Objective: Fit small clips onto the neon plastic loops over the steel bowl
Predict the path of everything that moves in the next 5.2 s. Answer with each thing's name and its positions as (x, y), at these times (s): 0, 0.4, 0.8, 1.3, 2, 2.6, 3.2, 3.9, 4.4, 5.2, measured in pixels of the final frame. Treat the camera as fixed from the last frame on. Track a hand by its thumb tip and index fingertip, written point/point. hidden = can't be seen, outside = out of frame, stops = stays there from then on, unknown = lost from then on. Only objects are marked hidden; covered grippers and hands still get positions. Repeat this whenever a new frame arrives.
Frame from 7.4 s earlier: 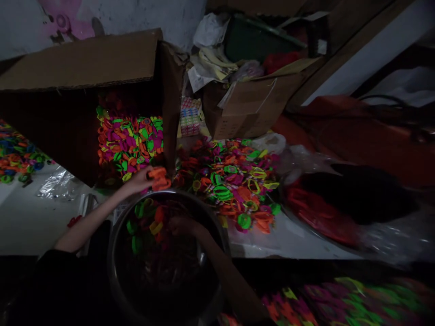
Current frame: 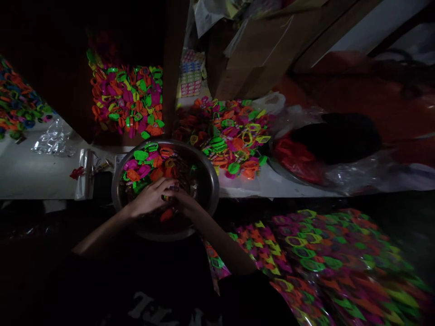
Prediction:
yellow plastic loop: hidden (144, 205) (146, 202) (151, 204) (154, 203) (156, 196) (158, 198) hidden hidden hidden
handful of small metal clips: hidden (179, 189) (171, 198) (167, 203) (167, 210) (173, 208) (181, 205) (173, 205) (175, 209) (237, 163)
left hand: (171, 200)/(178, 184) (152, 197)/(145, 191) (146, 207)/(144, 201) (155, 202)/(153, 203) (156, 202)/(159, 196) (159, 196)/(159, 191) (166, 200)/(167, 187) (163, 198)/(170, 190) (160, 198)/(165, 199) (108, 184)/(98, 176)

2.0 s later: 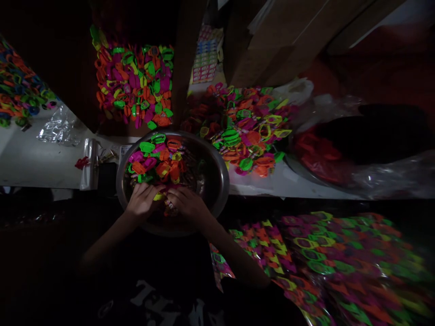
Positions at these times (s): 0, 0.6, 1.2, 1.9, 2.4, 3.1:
handful of small metal clips: (172, 206) (179, 204) (188, 202) (179, 201) (180, 205) (252, 159)
left hand: (161, 197)/(164, 190) (165, 192)/(165, 186) (172, 196)/(174, 182) (169, 193)/(176, 185) (166, 192)/(170, 194) (112, 176)/(101, 167)

